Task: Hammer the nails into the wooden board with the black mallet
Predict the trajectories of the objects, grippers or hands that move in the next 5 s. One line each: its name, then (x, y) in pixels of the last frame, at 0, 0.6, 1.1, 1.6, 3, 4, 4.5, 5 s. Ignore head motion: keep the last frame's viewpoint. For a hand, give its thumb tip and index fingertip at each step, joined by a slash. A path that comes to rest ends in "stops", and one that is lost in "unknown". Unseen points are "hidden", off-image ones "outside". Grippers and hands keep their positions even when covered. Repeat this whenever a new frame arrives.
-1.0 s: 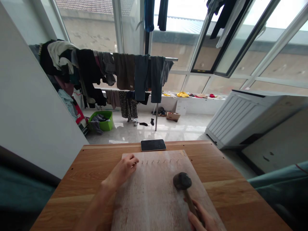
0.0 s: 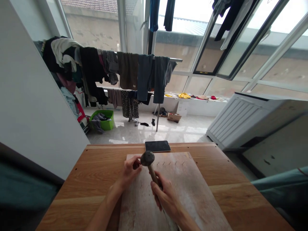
black rubber mallet: (153, 174) (180, 189) (179, 198) (179, 198) (180, 203) (195, 201) stops
pale wooden board: (165, 192) (165, 192) (166, 193) (194, 196) (162, 200) (162, 195) stops
left hand: (140, 166)/(144, 159) (144, 165)/(142, 155) (125, 188)/(127, 176) unknown
right hand: (150, 181)/(148, 176) (178, 191)/(170, 188) (210, 215)/(203, 203) (258, 216)/(246, 202) (180, 226)/(169, 221) (178, 163)/(171, 162) (169, 164)/(167, 169) (162, 170)/(158, 171)

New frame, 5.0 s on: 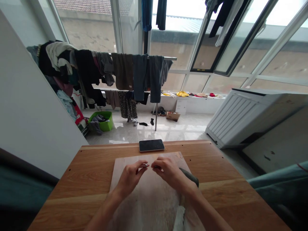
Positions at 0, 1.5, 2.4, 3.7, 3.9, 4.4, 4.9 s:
black rubber mallet: (182, 199) (182, 199) (199, 206) (206, 201) (207, 201) (205, 200) (207, 198)
pale wooden board: (152, 194) (102, 215) (162, 198) stops
steel nail: hidden hidden hidden (172, 174) (179, 166) (181, 164) (181, 165)
left hand: (147, 168)/(149, 164) outside/(43, 228) (188, 216)/(189, 194) (171, 176)/(173, 177) (179, 166)/(182, 168) (180, 166)/(182, 171) (181, 166)/(186, 164)
right hand: (154, 168)/(149, 170) (150, 221)/(146, 209) (194, 217)/(192, 197) (205, 213)/(201, 199) (205, 213)/(199, 199) (205, 214)/(200, 200) (204, 208)/(197, 200)

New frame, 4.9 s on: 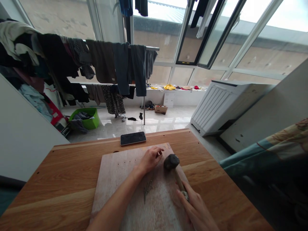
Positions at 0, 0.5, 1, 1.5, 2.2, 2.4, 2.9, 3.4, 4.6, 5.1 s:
black rubber mallet: (178, 180) (173, 167) (178, 169) (178, 173) (178, 172) (178, 173) (173, 165) (169, 165) (178, 180) (178, 180)
left hand: (160, 155)/(165, 152) (160, 156)/(166, 150) (160, 160)/(161, 154) (154, 177)/(154, 179) (153, 154)/(156, 153) (153, 156)/(156, 155) (153, 155)/(156, 155) (154, 156)/(157, 149) (159, 195)/(155, 196) (150, 162)/(154, 161)
right hand: (177, 188)/(173, 183) (172, 173)/(171, 170) (176, 177)/(174, 171) (177, 179)/(175, 174) (176, 178)/(175, 175) (177, 179)/(174, 175) (171, 172)/(169, 170) (167, 173)/(166, 170) (180, 204)/(178, 193) (181, 203)/(177, 193)

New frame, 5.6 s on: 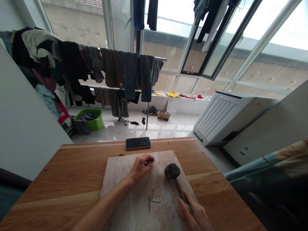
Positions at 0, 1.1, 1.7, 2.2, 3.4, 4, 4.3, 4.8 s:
black rubber mallet: hidden hidden (173, 185) (173, 185) (160, 173) (165, 177) (170, 178) (166, 179)
left hand: (152, 163)/(154, 163) (150, 178)/(156, 176) (157, 199)/(152, 201) (142, 167)/(146, 168) (146, 165)/(150, 160) (146, 174)/(150, 170) (157, 197)/(156, 198) (140, 163)/(142, 162)

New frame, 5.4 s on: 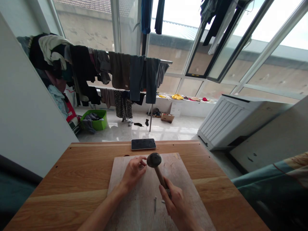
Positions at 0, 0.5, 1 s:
black rubber mallet: (160, 176) (166, 178) (178, 180)
left hand: (144, 167)/(148, 160) (150, 185)/(153, 181) (171, 205)/(171, 205)
right hand: (161, 185)/(158, 179) (166, 187)/(164, 182) (178, 190)/(174, 186)

